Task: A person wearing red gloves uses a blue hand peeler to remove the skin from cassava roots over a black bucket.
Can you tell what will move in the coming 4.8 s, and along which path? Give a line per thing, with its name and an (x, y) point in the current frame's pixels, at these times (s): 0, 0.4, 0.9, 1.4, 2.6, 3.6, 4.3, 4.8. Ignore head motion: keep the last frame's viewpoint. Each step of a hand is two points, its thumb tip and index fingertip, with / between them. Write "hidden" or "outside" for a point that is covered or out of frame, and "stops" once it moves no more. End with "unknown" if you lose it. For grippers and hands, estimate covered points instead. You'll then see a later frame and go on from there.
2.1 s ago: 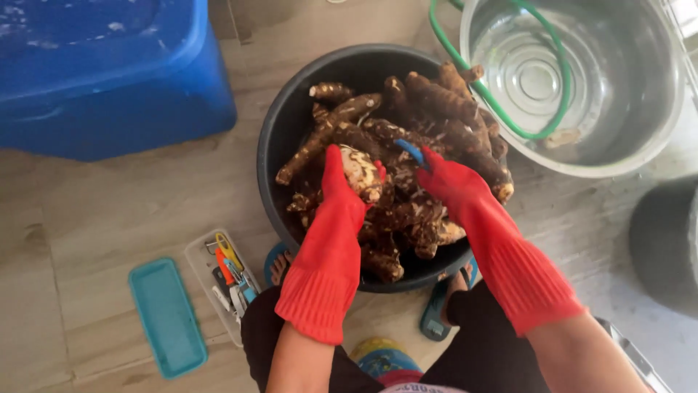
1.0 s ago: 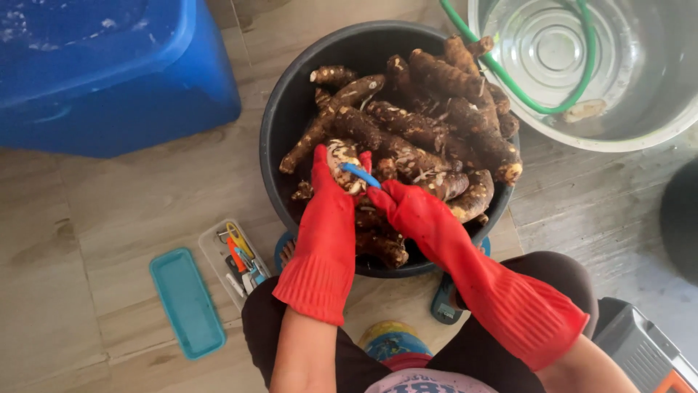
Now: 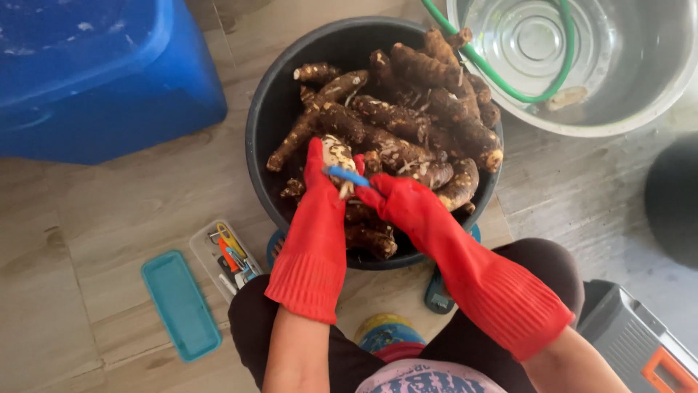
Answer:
blue hand peeler: (352, 177) (357, 155) (365, 147) (405, 126) (374, 137) (376, 131) (366, 123) (390, 112)
partly peeled cassava root: (338, 159) (350, 173) (355, 177) (370, 162) (351, 155) (355, 165) (345, 164) (354, 159)
left hand: (314, 163)/(339, 156) (318, 169)/(343, 158) (328, 152)/(350, 153) (342, 139)/(384, 148) (324, 139)/(360, 137) (341, 140)/(365, 149) (334, 148)/(363, 161) (333, 139)/(371, 168)
right hand: (360, 190)/(371, 186) (360, 175)/(370, 174) (370, 160)/(379, 166) (403, 142)/(410, 154) (383, 154)/(393, 148) (378, 144)/(388, 149) (363, 140)/(371, 155) (391, 120)/(399, 134)

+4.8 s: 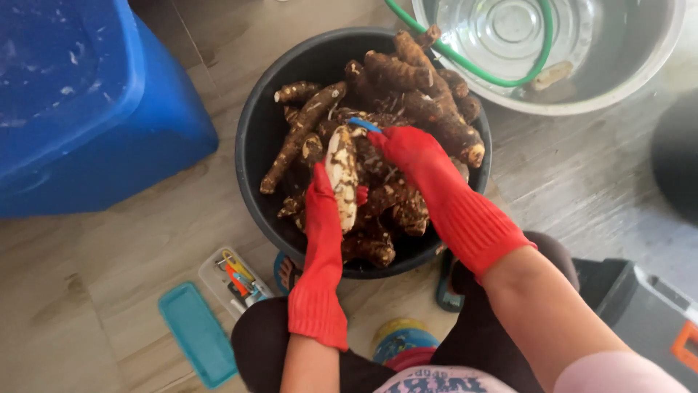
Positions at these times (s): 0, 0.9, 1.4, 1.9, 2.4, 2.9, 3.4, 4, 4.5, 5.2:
blue hand peeler: (370, 127) (368, 167) (371, 134) (360, 167) (365, 176) (359, 170) (356, 177) (359, 159) (362, 160) (383, 142)
partly peeled cassava root: (341, 177) (365, 180) (358, 186) (351, 185) (344, 180) (349, 178) (344, 178) (354, 180) (359, 180) (359, 174)
left hand: (318, 161)/(359, 183) (365, 175)/(360, 160) (349, 172)/(352, 165) (336, 165)/(353, 166) (324, 171)/(354, 166) (323, 159)/(331, 170) (324, 152)/(345, 161) (330, 168)/(340, 172) (330, 156)/(340, 169) (331, 164)/(370, 170)
right hand: (371, 135)/(383, 146) (380, 177)/(389, 168) (381, 152)/(387, 147) (366, 178)/(378, 173) (371, 194)/(381, 187) (369, 189)/(377, 180) (370, 191)/(373, 192) (375, 179)/(381, 171) (384, 174)/(389, 164) (385, 180)/(395, 176)

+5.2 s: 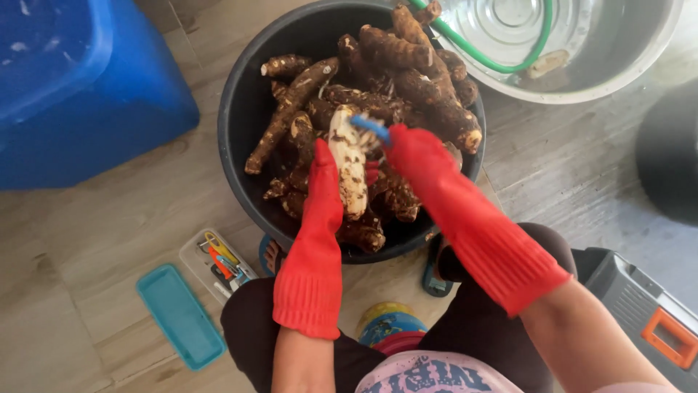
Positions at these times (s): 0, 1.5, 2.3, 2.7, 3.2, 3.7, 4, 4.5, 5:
blue hand peeler: (376, 129) (365, 140) (378, 114) (372, 140) (376, 114) (379, 139) (376, 128) (368, 154) (378, 144)
partly peeled cassava root: (349, 162) (360, 171) (360, 169) (367, 174) stops
left hand: (320, 150)/(360, 158) (372, 181)/(359, 162) (366, 159)/(362, 149) (372, 156)/(369, 143) (370, 155)/(362, 140) (345, 145)/(373, 149) (339, 136)/(383, 156) (341, 129)/(348, 144) (338, 138)/(344, 155)
right hand: (376, 169)/(387, 165) (387, 156)/(391, 155) (379, 138)/(389, 140) (388, 144)/(393, 152) (378, 145)/(384, 144) (388, 162)/(398, 152) (388, 156)/(394, 152) (386, 176)/(391, 173) (389, 150)/(398, 157)

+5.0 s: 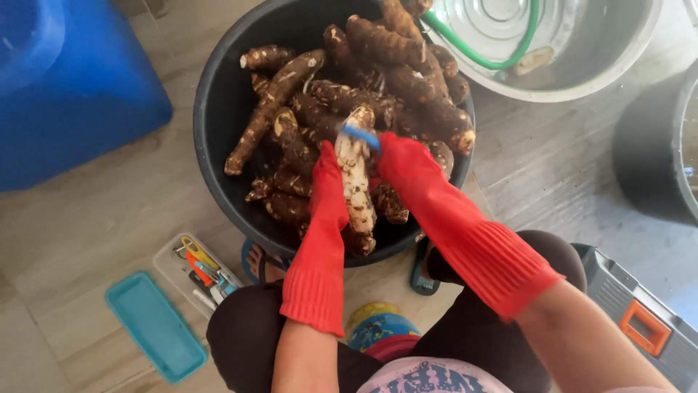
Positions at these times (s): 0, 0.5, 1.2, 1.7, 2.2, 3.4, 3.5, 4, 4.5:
blue hand peeler: (366, 138) (372, 121) (380, 107) (399, 80) (389, 101) (364, 129) (362, 133) (361, 125) (375, 95)
partly peeled cassava root: (354, 171) (349, 170) (360, 168) (370, 155) (364, 154) (357, 147) (356, 149) (352, 148) (346, 149)
left hand: (324, 133)/(330, 150) (327, 137)/(363, 145) (343, 144)/(383, 153) (371, 146)/(365, 126) (389, 166)/(361, 132) (373, 155)/(355, 146) (372, 159)/(355, 149) (363, 158)/(347, 147) (363, 166)/(334, 138)
right hand: (378, 144)/(387, 151) (380, 142)/(389, 141) (385, 140)/(389, 140) (390, 106)/(399, 129) (394, 140)/(405, 134) (379, 150)/(389, 143) (378, 149)/(387, 143) (369, 147)/(379, 140) (373, 127)/(387, 135)

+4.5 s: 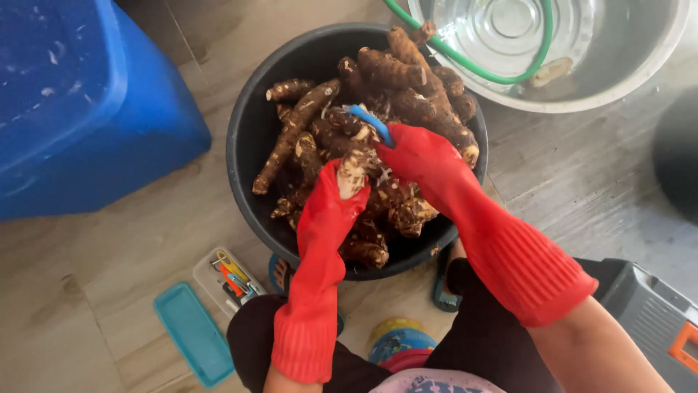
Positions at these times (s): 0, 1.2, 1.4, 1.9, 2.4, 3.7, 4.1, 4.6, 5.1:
blue hand peeler: (376, 123) (372, 132) (363, 155) (376, 143) (371, 164) (364, 162) (361, 158) (355, 180) (357, 170)
partly peeled cassava root: (353, 172) (352, 164) (356, 173) (343, 171) (341, 183) (346, 177) (349, 184) (354, 181) (354, 179)
left hand: (369, 188)/(343, 163) (355, 188)/(346, 170) (364, 191)/(355, 168) (366, 180)/(349, 157) (354, 195)/(332, 170) (337, 179)/(326, 173) (340, 174)/(327, 175) (347, 190)/(332, 184) (352, 193)/(335, 184)
right hand: (375, 152)/(390, 158) (375, 160)/(390, 157) (381, 173)/(391, 170) (368, 175)/(377, 185) (370, 189)/(380, 192) (373, 184)/(385, 181) (376, 169)/(389, 168) (364, 198)/(374, 198) (362, 193)/(374, 191)

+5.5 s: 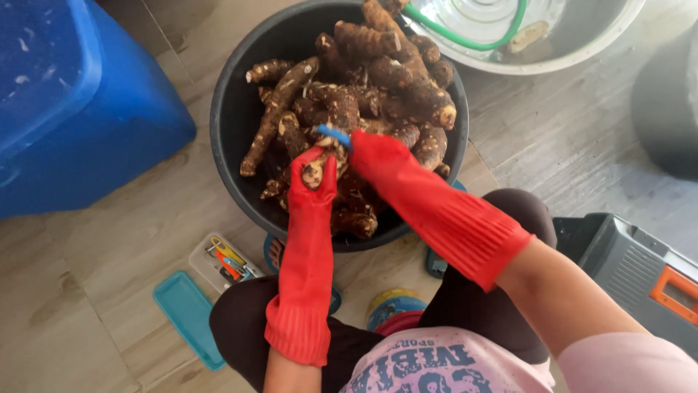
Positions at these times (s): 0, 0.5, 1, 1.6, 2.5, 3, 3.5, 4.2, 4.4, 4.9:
blue hand peeler: (340, 136) (342, 134) (331, 162) (346, 139) (350, 141) (385, 140) (380, 132) (395, 140) (393, 131) (395, 98)
partly peeled cassava root: (333, 145) (336, 151) (337, 144) (339, 143) (335, 151) (330, 143) (342, 138) (324, 135) (321, 131) (357, 110)
left hand: (329, 164)/(318, 154) (340, 169)/(320, 155) (337, 172)/(319, 159) (343, 171)/(322, 159) (313, 154)/(309, 165) (313, 149)/(304, 154) (350, 169)/(328, 155) (323, 157)/(317, 154) (318, 153)/(320, 144) (357, 141)/(347, 128)
right hand: (356, 160)/(359, 162) (352, 139)/(353, 165) (346, 168)/(355, 186) (348, 165)/(362, 173) (365, 163)/(376, 160) (362, 123)/(365, 134) (371, 116)/(358, 131) (375, 115)/(379, 121) (373, 101)/(389, 107) (380, 67)/(386, 75)

